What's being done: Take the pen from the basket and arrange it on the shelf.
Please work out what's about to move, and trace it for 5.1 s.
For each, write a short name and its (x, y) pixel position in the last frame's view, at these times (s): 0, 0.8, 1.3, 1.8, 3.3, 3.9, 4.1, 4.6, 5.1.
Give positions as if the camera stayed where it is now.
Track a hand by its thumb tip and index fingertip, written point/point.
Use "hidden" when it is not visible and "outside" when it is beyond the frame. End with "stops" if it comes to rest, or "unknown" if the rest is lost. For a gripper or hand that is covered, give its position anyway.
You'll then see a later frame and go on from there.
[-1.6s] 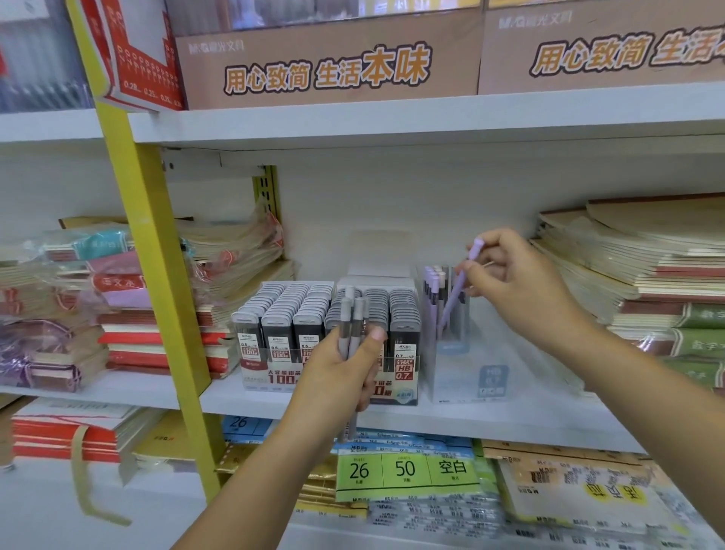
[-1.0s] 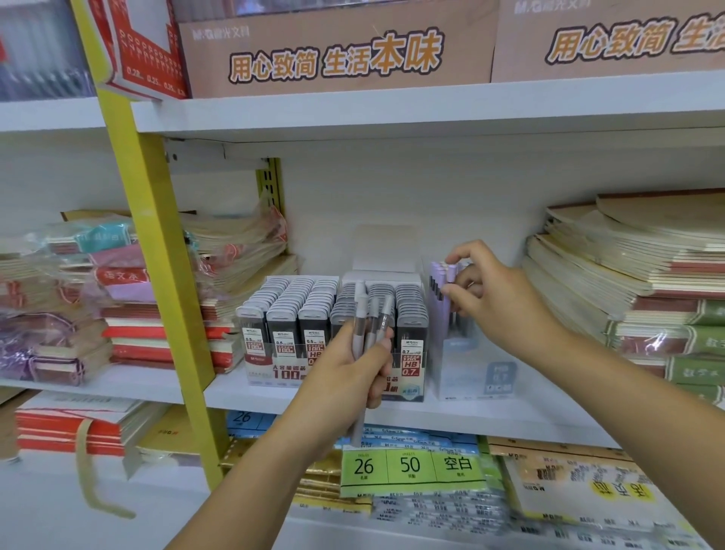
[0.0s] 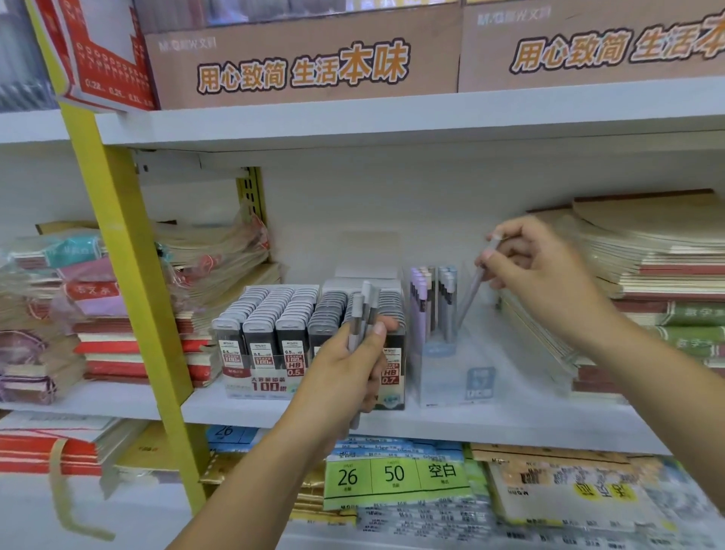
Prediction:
bunch of gray pens: (360, 335) (359, 338) (357, 336) (377, 339) (360, 344) hidden hidden hidden hidden
gray pen: (476, 284) (437, 300) (434, 303) hidden hidden hidden hidden hidden hidden
gray pen: hidden hidden (368, 325) (398, 325) (434, 306) hidden hidden hidden hidden
light gray pen: hidden hidden hidden hidden (369, 325) (447, 292) (476, 288) (457, 308) hidden
gray pen: hidden hidden hidden hidden hidden (372, 361) (368, 360) (369, 363) (394, 359)
left hand: (379, 323)/(401, 325) (375, 332)/(391, 329) (377, 329)/(395, 323) (405, 325)/(427, 336) (380, 346)/(399, 342) (401, 338)/(424, 347) (396, 351)/(413, 349) (387, 361)/(407, 355) (412, 354)/(430, 359)
right hand: (483, 253)/(489, 242) (434, 284)/(441, 275) (441, 274)/(443, 270) (412, 290)/(399, 282) (439, 288)/(444, 280) (466, 257)/(468, 246) (477, 262)/(479, 250) (450, 296)/(458, 275) (430, 302)/(421, 302)

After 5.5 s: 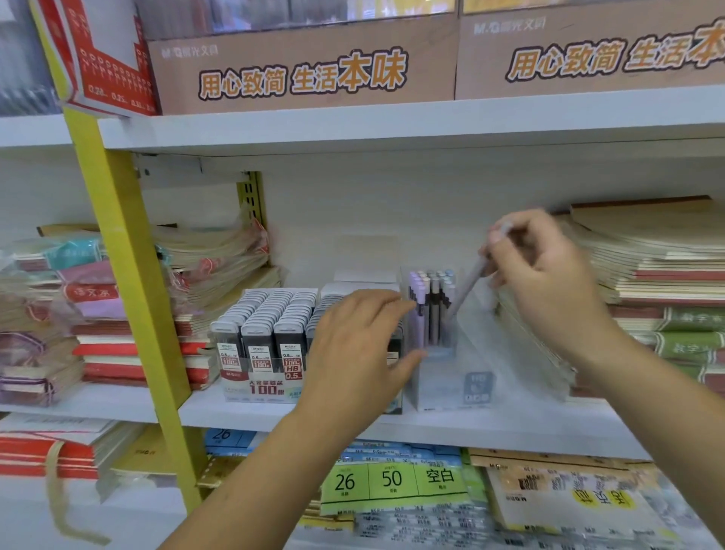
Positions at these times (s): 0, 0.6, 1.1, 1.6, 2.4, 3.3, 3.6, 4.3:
gray pen: (475, 274) (442, 310) (438, 308) hidden hidden hidden hidden hidden
left hand: (422, 350)/(410, 302) (421, 374)/(409, 329) (429, 370)/(417, 322) outside outside outside outside outside
right hand: (492, 232)/(491, 237) (435, 294)/(435, 279) (444, 291)/(437, 270) outside outside outside outside outside

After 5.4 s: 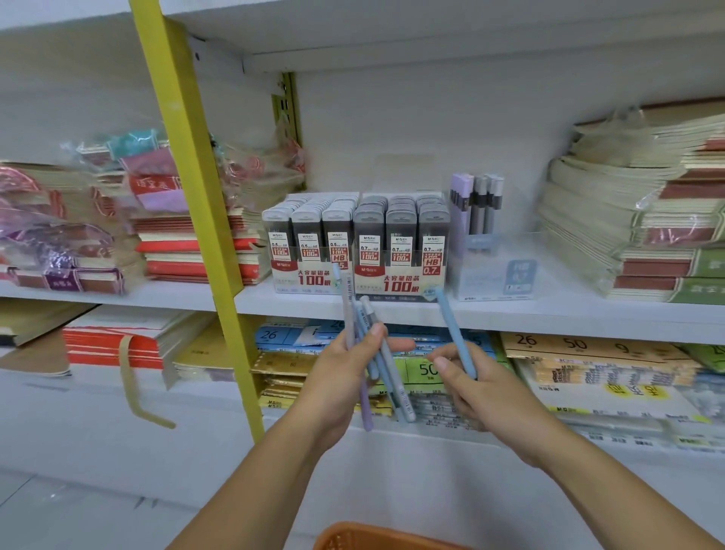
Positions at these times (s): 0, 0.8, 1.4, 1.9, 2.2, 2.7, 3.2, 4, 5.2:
bunch of pastel pens: (362, 352) (407, 290) (416, 226) (418, 221) (426, 224) (426, 236) (425, 241) (445, 238) (427, 215)
blue pen: (455, 333) (500, 285) (510, 190) (506, 202) hidden hidden hidden hidden hidden
light gray pen: hidden hidden (428, 234) (431, 224) (445, 232) (517, 169) (512, 195) hidden hidden
blue pen: hidden hidden (408, 190) (414, 190) (425, 191) (432, 205) (437, 208) (462, 219) (446, 181)
purple pen: hidden hidden (415, 241) (416, 241) (427, 245) (424, 255) (421, 262) (440, 259) (424, 237)
left hand: (380, 324)/(393, 333) (434, 299)/(436, 311) (441, 211)/(443, 225) (446, 210)/(451, 242) (459, 220)/(470, 223) (453, 234)/(465, 234) (444, 242)/(463, 230) (478, 233)/(486, 242) (447, 208)/(460, 202)
right hand: (434, 356)/(430, 362) (540, 269)/(540, 251) (507, 172)/(517, 158) (503, 193)/(510, 179) (498, 165)/(483, 168) (557, 125)/(562, 115) (507, 178)/(515, 166) (469, 203)/(453, 201) (521, 190)/(508, 144)

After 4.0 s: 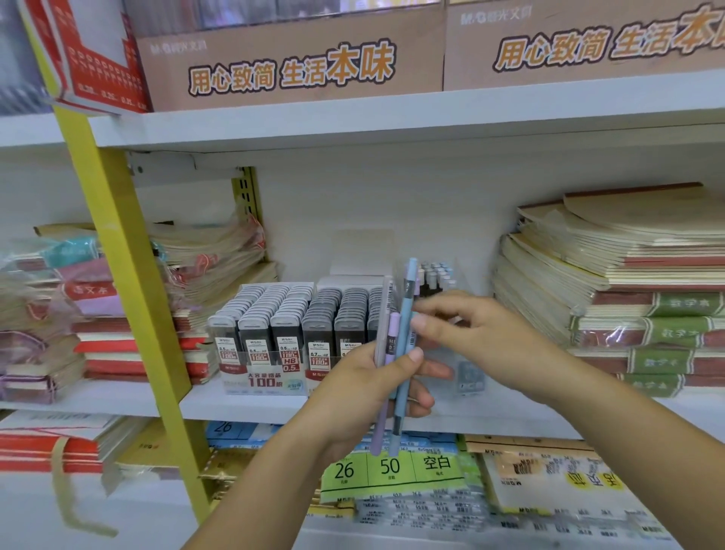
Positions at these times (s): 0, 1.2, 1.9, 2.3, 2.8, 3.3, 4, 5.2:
bunch of pastel pens: (391, 352) (373, 326) (379, 315) (374, 325) (372, 326) (373, 328) (401, 340) (377, 350)
blue pen: hidden (429, 296) (475, 273) (465, 297) (461, 297) (462, 297) hidden hidden
blue pen: (406, 335) (391, 290) (389, 282) (384, 292) (384, 295) (385, 296) (427, 309) (460, 311)
purple pen: (386, 374) (371, 348) hidden hidden hidden hidden (401, 363) (380, 362)
left hand: (421, 352)/(433, 352) (392, 318)/(406, 311) (393, 307)/(411, 304) (387, 318)/(404, 314) (386, 322)/(402, 316) (386, 324)/(402, 318) (427, 338)/(449, 335) (396, 345)/(420, 342)
right hand: (411, 322)/(396, 318) (462, 303)/(446, 260) (470, 262)/(477, 227) (460, 289)/(465, 268) (453, 289)/(459, 268) (453, 286)/(463, 264) (431, 281)/(422, 252) (462, 295)/(462, 277)

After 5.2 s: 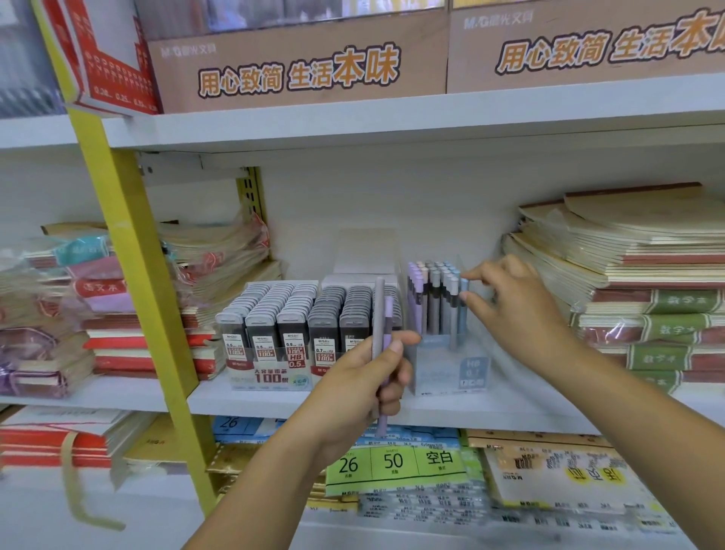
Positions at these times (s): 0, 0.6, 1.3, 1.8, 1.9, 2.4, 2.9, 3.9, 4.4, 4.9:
purple pen: (385, 357) (462, 275) (421, 301) hidden hidden hidden hidden hidden hidden hidden
pinkish gray pen: (377, 329) (370, 334) (361, 331) (405, 336) (426, 321) (414, 302) (443, 293) hidden hidden hidden
left hand: (401, 341)/(424, 338) (387, 349)/(403, 353) (372, 350)/(392, 360) (407, 359)/(423, 358) (396, 360)/(400, 343) (408, 315)/(408, 295) (413, 359)/(404, 311) (361, 488)/(365, 463) outside outside
right hand: (465, 293)/(464, 275) (478, 246)/(489, 238) (420, 287)/(422, 273) (415, 307)/(404, 291) (448, 301)/(444, 288) (428, 320)/(409, 283) (441, 280)/(432, 256) (443, 437)/(430, 415) outside outside

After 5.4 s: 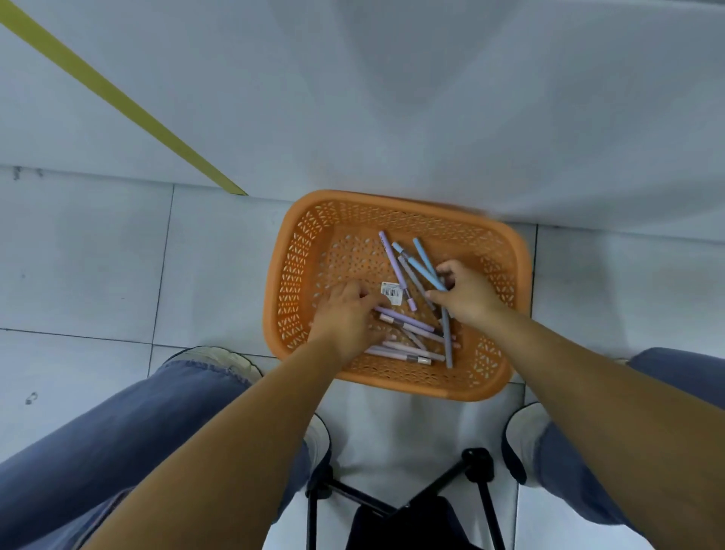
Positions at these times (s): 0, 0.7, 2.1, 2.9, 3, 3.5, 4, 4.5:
bunch of pastel pens: (399, 338) (386, 328) hidden hidden hidden hidden hidden hidden
left hand: (386, 331)/(384, 300) (368, 319)/(371, 288) unknown
right hand: (424, 291)/(433, 269) (407, 287)/(424, 262) unknown

